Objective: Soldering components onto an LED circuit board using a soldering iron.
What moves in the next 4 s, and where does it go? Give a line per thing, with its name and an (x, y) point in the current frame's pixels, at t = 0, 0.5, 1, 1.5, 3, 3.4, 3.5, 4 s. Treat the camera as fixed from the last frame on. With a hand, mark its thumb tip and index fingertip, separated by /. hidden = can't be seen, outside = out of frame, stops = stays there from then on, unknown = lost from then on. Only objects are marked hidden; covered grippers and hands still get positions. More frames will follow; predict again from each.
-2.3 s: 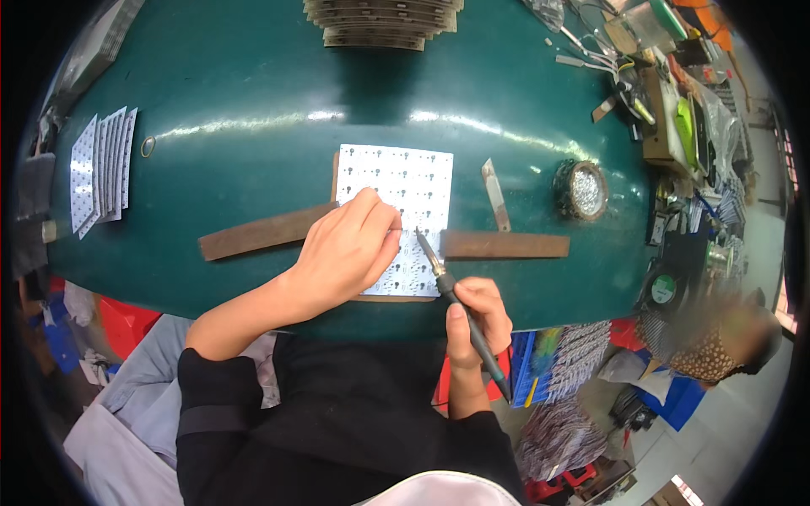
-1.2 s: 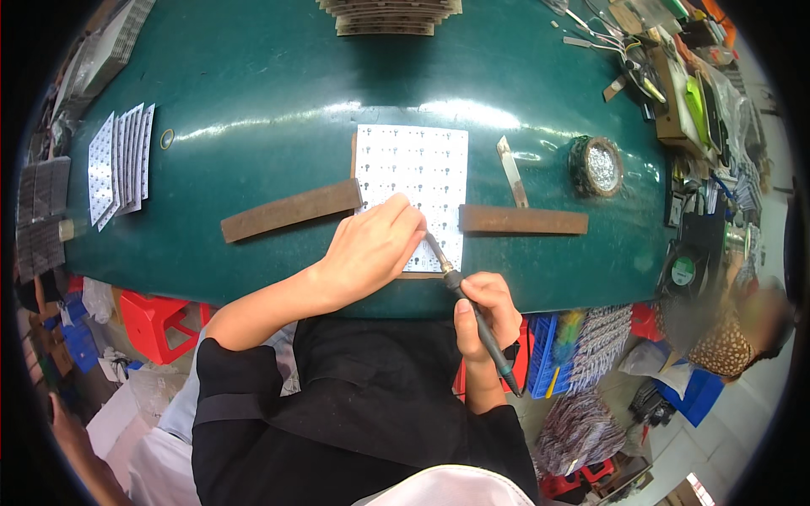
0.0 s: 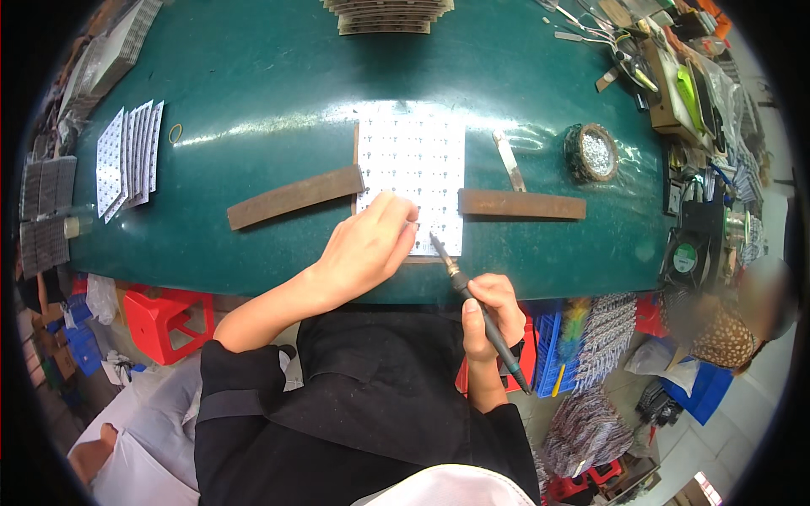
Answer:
soldering iron: (476, 304) (479, 292) (503, 297) (474, 309) (575, 204) (557, 193) (531, 185) (552, 183)
thin solder wire: (418, 224) (419, 220) (416, 235) (423, 244) hidden hidden hidden hidden
right hand: (467, 296)/(473, 285) (471, 277)/(478, 264) (498, 292)/(504, 283) (465, 302)/(470, 291) (562, 199)/(583, 185) (531, 194)/(551, 175) (499, 192)/(521, 170) (527, 180)/(537, 164)

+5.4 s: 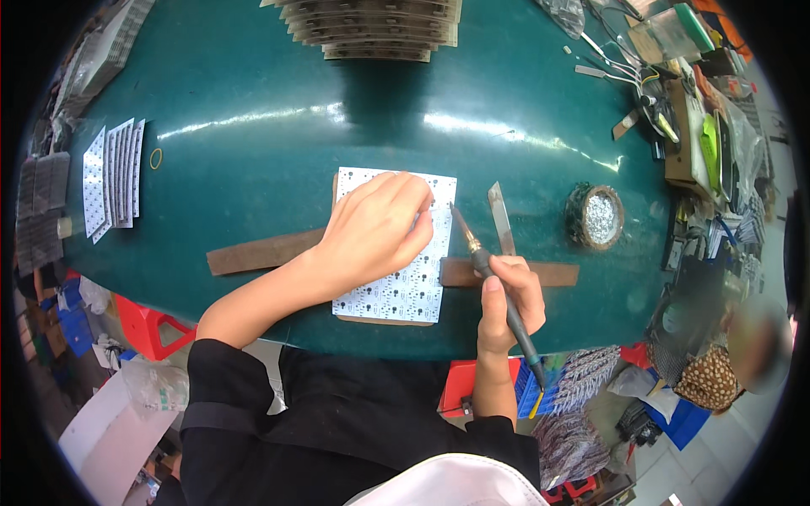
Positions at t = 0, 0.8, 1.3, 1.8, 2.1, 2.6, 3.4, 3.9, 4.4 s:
soldering iron: (495, 285) (487, 281) (484, 299) (478, 306) (583, 306) (480, 306) (483, 308) (495, 325) (477, 316)
thin solder wire: (433, 201) (435, 204) (433, 220) (422, 203) (412, 211) (414, 215) (433, 225) (425, 230) (432, 235)
left hand: (421, 215)/(418, 206) (423, 210)/(421, 201) (417, 223)/(419, 214) (425, 229)/(425, 220) (419, 235)/(423, 224) (413, 237)/(424, 227) (420, 228)/(421, 220) (414, 233)/(415, 225) (423, 239)/(422, 233)
right hand: (489, 278)/(493, 261) (476, 270)/(484, 256) (478, 291)/(484, 275) (472, 297)/(480, 283) (574, 287)/(588, 274) (469, 291)/(477, 278) (475, 292)/(482, 281) (486, 309)/(493, 297) (468, 301)/(474, 290)

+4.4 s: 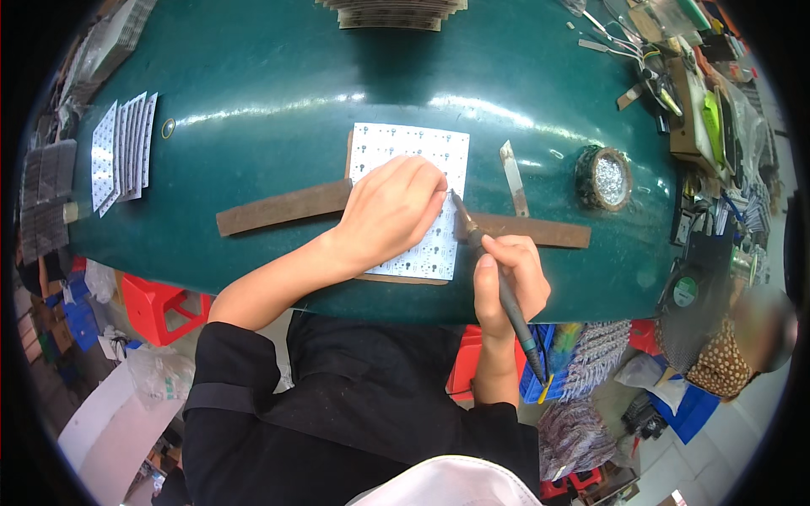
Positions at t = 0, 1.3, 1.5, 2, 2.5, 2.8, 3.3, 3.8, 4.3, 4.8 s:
soldering iron: (494, 271) (592, 261) (537, 316) (487, 321) (485, 329) (497, 331) (487, 338) (497, 302) (477, 272) (491, 280)
thin solder wire: (445, 191) (440, 194) (434, 217) (436, 245) (437, 248) (436, 252) (436, 265) (432, 264) (439, 268) (437, 268)
left hand: (437, 195)/(436, 187) (431, 198)/(436, 189) (423, 227)/(430, 218) (427, 249)/(427, 242) (415, 271)/(432, 257) (418, 268)/(433, 256) (423, 272)/(427, 265) (422, 274)/(423, 270) (428, 274)/(431, 268) (425, 275)/(430, 267)
right hand: (484, 256)/(490, 243) (595, 241)/(606, 229) (536, 306)/(544, 292) (483, 311)/(488, 298) (479, 319)/(484, 305) (493, 322)/(499, 308) (482, 328)/(488, 316) (463, 310)/(476, 297) (450, 279)/(456, 275) (461, 278)/(471, 279)

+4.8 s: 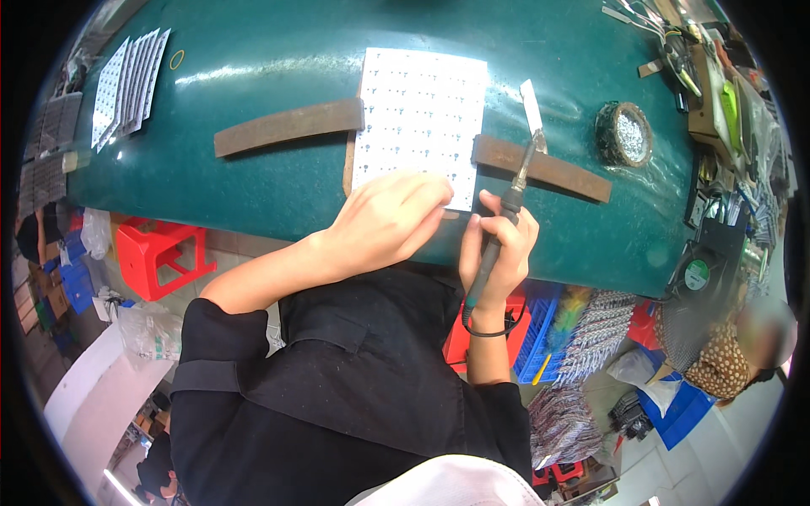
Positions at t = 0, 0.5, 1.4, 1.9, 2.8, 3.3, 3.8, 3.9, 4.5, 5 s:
soldering iron: (505, 221) (515, 159) (522, 224) (516, 218) (597, 222) (510, 230) (520, 231) (518, 232) (512, 231) (558, 241)
rusty metal bar: (543, 168) (545, 168) (570, 189) stops
thin solder wire: (448, 201) (453, 179) (461, 141) (461, 139) (459, 145) (457, 149) (453, 148) (455, 150) (463, 148) (456, 157)
left hand: (433, 209)/(440, 198) (430, 183)/(450, 167) (446, 150)/(448, 141) (448, 146)/(447, 137) (433, 171)/(453, 152) (424, 171)/(450, 145) (425, 161)/(446, 143) (430, 161)/(445, 144) (445, 154)/(451, 144) (435, 157)/(444, 144)
right hand: (472, 219)/(484, 216) (498, 172)/(504, 158) (514, 220)/(522, 200) (506, 212)/(515, 193) (589, 209)/(600, 196) (501, 222)/(511, 205) (513, 221)/(520, 204) (512, 225)/(518, 210) (504, 223)/(511, 207) (554, 239)/(564, 217)

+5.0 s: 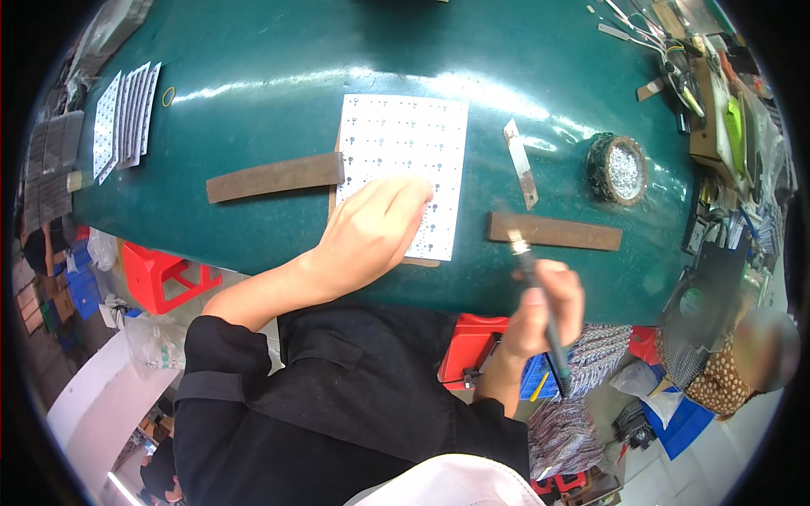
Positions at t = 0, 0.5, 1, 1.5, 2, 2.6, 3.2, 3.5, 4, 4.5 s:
soldering iron: (537, 291) (499, 291) (488, 288) (496, 297) (584, 259) (501, 223) (511, 248) (504, 264) (472, 262) (472, 251)
white LED circuit board: (401, 175) (401, 175) (401, 175) (401, 175) (401, 175) (401, 175) (401, 175) (401, 175) (394, 167) (359, 145)
long rusty metal bar: (275, 176) (275, 176) (275, 176) (275, 176) (275, 176) (275, 176) (256, 162) (242, 158) stops
thin solder wire: (437, 204) (430, 215) (440, 204) hidden hidden (410, 195) (283, 154) (278, 170) (390, 231) (339, 258)
left hand: (416, 206)/(424, 195) (418, 221)/(425, 205) (423, 211)/(429, 202) (413, 239)/(430, 219) (417, 232)/(431, 217) (407, 226)/(421, 209) (294, 165)/(279, 135) (288, 174)/(281, 153) (381, 252)/(397, 235) (344, 235)/(338, 214)
right hand: (532, 288)/(544, 266) (492, 285)/(498, 266) (480, 284)/(488, 266) (490, 295)/(496, 276) (569, 242)/(584, 224) (462, 228)/(474, 224) (468, 243)/(483, 244) (466, 258)/(478, 256) (428, 255)/(444, 249) (433, 255)/(444, 248)

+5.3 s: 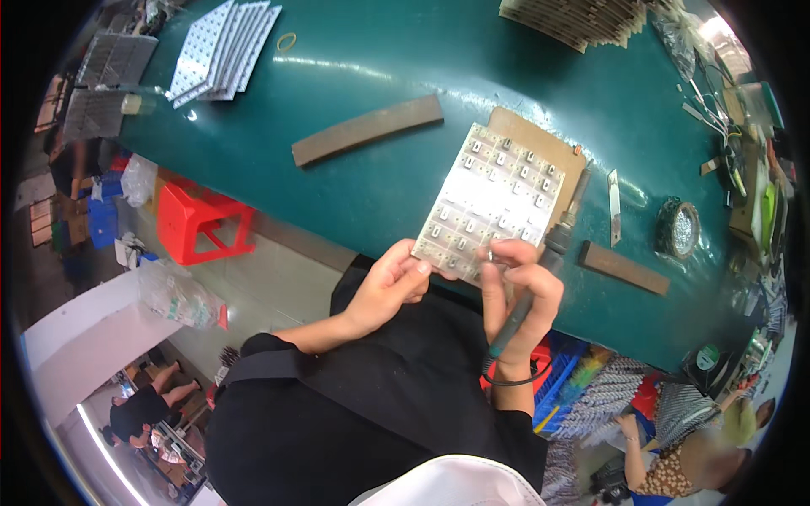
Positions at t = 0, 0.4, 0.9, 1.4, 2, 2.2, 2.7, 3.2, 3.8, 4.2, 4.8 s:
soldering iron: (544, 266) (503, 278) (513, 292) (548, 325) (629, 316) (576, 279) (566, 269) (545, 254) (554, 263) (553, 323) (540, 324)
white LED circuit board: (489, 205) (498, 209) (497, 207) (516, 219) (538, 199) (505, 180) (496, 176) stops
small metal connector: (489, 253) (448, 274) (456, 277) (490, 297) hidden hidden hidden hidden hidden hidden hidden
left hand: (421, 259)/(432, 248) (436, 271)/(451, 277) (448, 281)/(461, 284) (477, 304)/(473, 309) (497, 266)/(544, 257) (454, 216)/(499, 213) (438, 237)/(482, 211) (434, 223)/(481, 209) (503, 252)/(513, 240) (498, 250)/(505, 241) (498, 250)/(506, 243)
right hand: (481, 269)/(512, 270) (449, 283)/(459, 280) (460, 283)/(479, 295) (489, 308)/(497, 322) (599, 296)/(622, 307) (535, 263)/(562, 268) (524, 252)/(553, 251) (516, 265)/(520, 252) (513, 257)/(529, 257) (550, 319)/(561, 296) (534, 320)/(545, 300)

